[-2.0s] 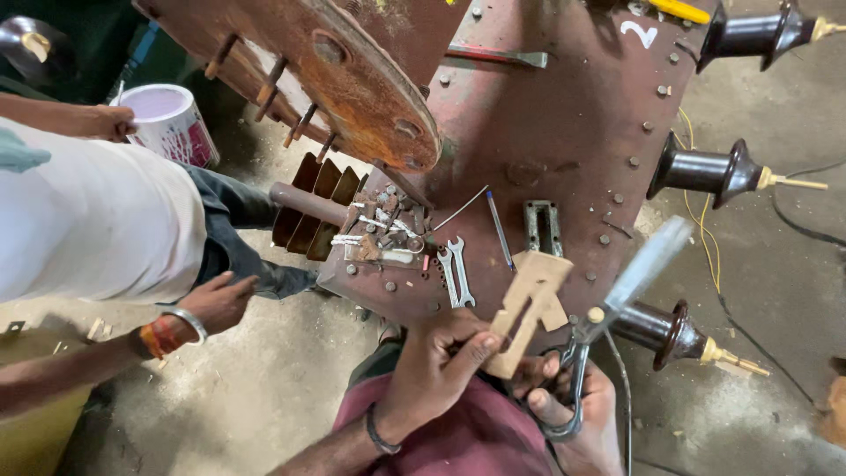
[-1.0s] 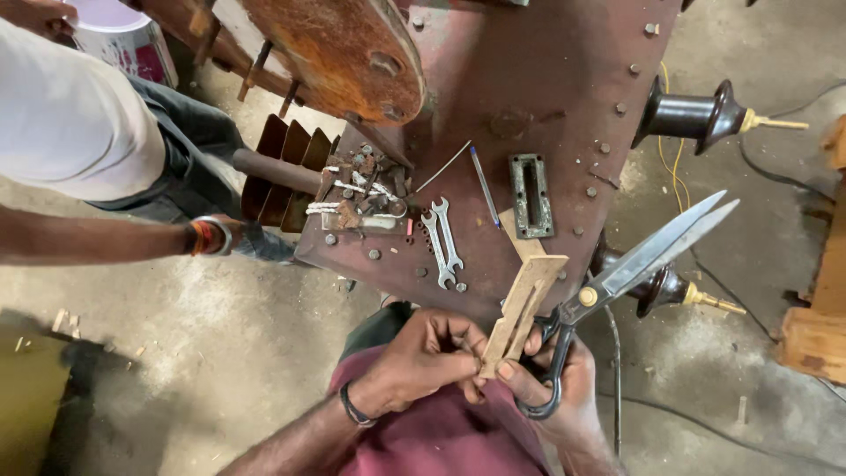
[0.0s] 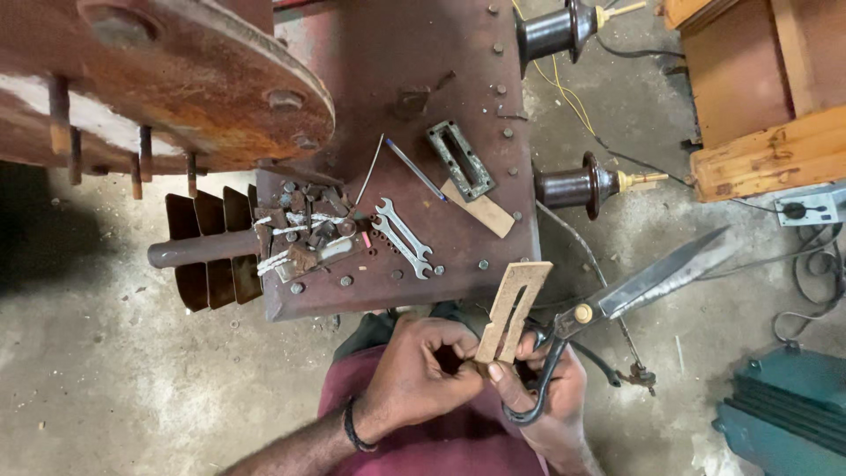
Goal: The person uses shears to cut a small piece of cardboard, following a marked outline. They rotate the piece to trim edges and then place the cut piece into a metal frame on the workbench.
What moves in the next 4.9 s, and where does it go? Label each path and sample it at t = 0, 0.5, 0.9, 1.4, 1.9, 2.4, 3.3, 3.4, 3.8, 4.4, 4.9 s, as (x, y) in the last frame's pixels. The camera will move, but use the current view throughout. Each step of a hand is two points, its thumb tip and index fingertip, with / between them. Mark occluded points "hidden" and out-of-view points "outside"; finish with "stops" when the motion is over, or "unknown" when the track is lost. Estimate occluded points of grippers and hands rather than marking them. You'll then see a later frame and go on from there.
slotted tan cardboard piece: (512, 315) (529, 313) (544, 306) (557, 252) (497, 184) (522, 178) (527, 197) (530, 200) (532, 207) (514, 198) (518, 216)
large black-handled shears: (599, 305) (610, 280) (634, 274) (635, 237) (615, 242) (513, 305) (515, 307) (515, 308) (515, 313) (510, 311) (526, 313)
left hand: (474, 371)/(463, 369) (495, 363)/(494, 360) (485, 318)/(484, 298) (504, 301)/(499, 293) (463, 244)/(465, 245) (475, 244)/(474, 245) (476, 253)/(473, 257) (475, 255)/(473, 260) (477, 261)/(475, 263) (473, 256)/(471, 261) (468, 256)/(466, 266)
right hand: (495, 375)/(518, 352) (523, 369)/(538, 341) (537, 360)/(558, 338) (525, 301)/(548, 291) (551, 325)/(553, 307) (551, 391)/(524, 355) (554, 394)/(544, 358) (548, 401)/(543, 358) (541, 395)/(539, 364) (515, 383)/(530, 362) (594, 389)/(542, 359)

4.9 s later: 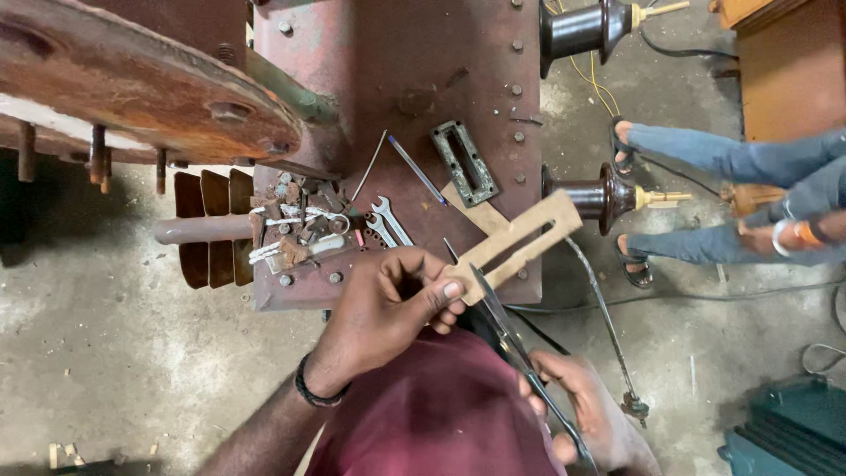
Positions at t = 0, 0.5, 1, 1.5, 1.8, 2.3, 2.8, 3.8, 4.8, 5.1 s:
slotted tan cardboard piece: (513, 247) (533, 262) (516, 264) (526, 289) (525, 295) (536, 312) (519, 281) (498, 327) (496, 375) (506, 387)
large black-handled shears: (513, 346) (511, 348) (495, 346) (480, 348) (479, 351) (484, 360) (477, 342) (607, 231) (578, 306) (592, 305)
left hand: (454, 283)/(452, 292) (461, 302)/(440, 306) (436, 290)/(506, 238) (437, 285)/(495, 251) (433, 293)/(498, 265) (433, 303)/(499, 281) (425, 287)/(494, 247) (488, 296)/(496, 295) (494, 346)/(496, 351) (501, 354)/(504, 360)
right hand: (565, 445)/(526, 393) (579, 457)/(551, 401) (562, 429)/(514, 409) (551, 447)/(489, 396) (544, 452)/(495, 400) (554, 455)/(510, 413) (539, 436)/(487, 398) (522, 304)/(544, 295) (517, 357)/(543, 352) (525, 371)/(546, 360)

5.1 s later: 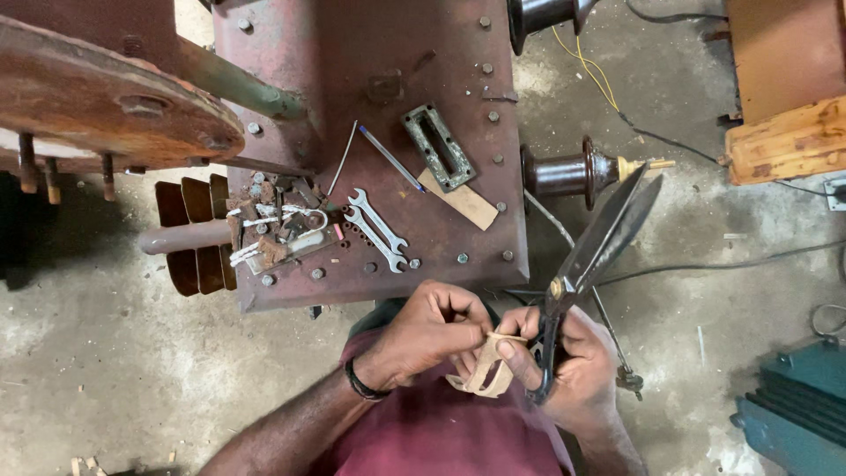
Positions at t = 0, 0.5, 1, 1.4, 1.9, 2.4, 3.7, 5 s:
slotted tan cardboard piece: (488, 366) (494, 376) (512, 352) (502, 390) (499, 294) (449, 244) (449, 185) (464, 185)
large black-handled shears: (568, 278) (610, 283) (645, 291) (568, 256) (655, 222) (539, 229) (476, 305) (465, 308)
left hand: (482, 334)/(486, 339) (496, 346)/(497, 351) (498, 359)/(481, 345) (480, 371)/(474, 355) (479, 309)/(495, 310) (422, 262)/(459, 250) (418, 250)/(404, 218) (411, 254)/(405, 232)
right hand: (505, 349)/(526, 336) (518, 357)/(543, 339) (513, 354)/(538, 331) (525, 368)/(529, 333) (576, 279)/(571, 266) (509, 291)/(519, 284) (482, 393)/(483, 352) (476, 410)/(480, 358)

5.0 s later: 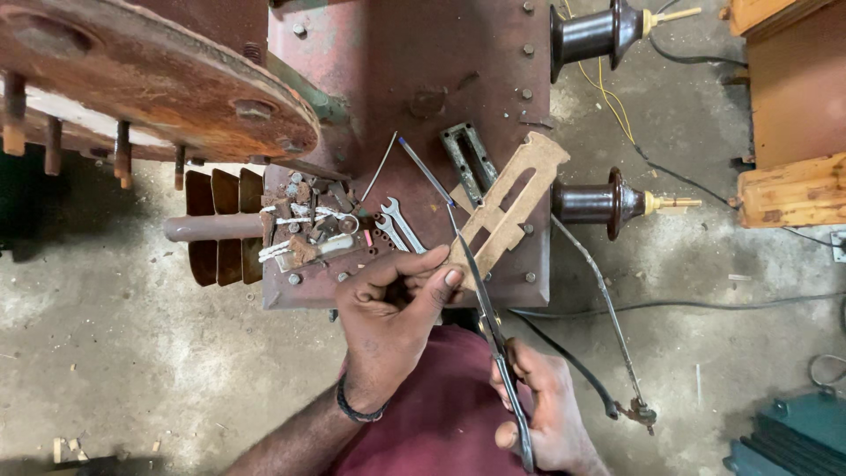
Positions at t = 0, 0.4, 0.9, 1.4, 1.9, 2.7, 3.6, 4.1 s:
slotted tan cardboard piece: (508, 212) (516, 217) (493, 212) (524, 245) (517, 240) (524, 257) (520, 245) (511, 240)
large black-handled shears: (492, 331) (493, 330) (485, 331) (500, 340) (498, 335) (488, 329) (502, 320) (494, 313)
left hand: (449, 274)/(444, 252) (451, 280)/(450, 264) (445, 279)/(440, 260) (448, 273)/(452, 255) (456, 287)/(446, 254) (441, 278)/(444, 267) (450, 282)/(447, 280) (440, 270)/(441, 266)
right hand: (503, 435)/(501, 380) (497, 439)/(504, 388) (493, 426)/(492, 386) (551, 443)/(506, 386) (525, 432)/(508, 388) (497, 430)/(500, 381) (530, 413)/(564, 373) (523, 402)/(522, 363)

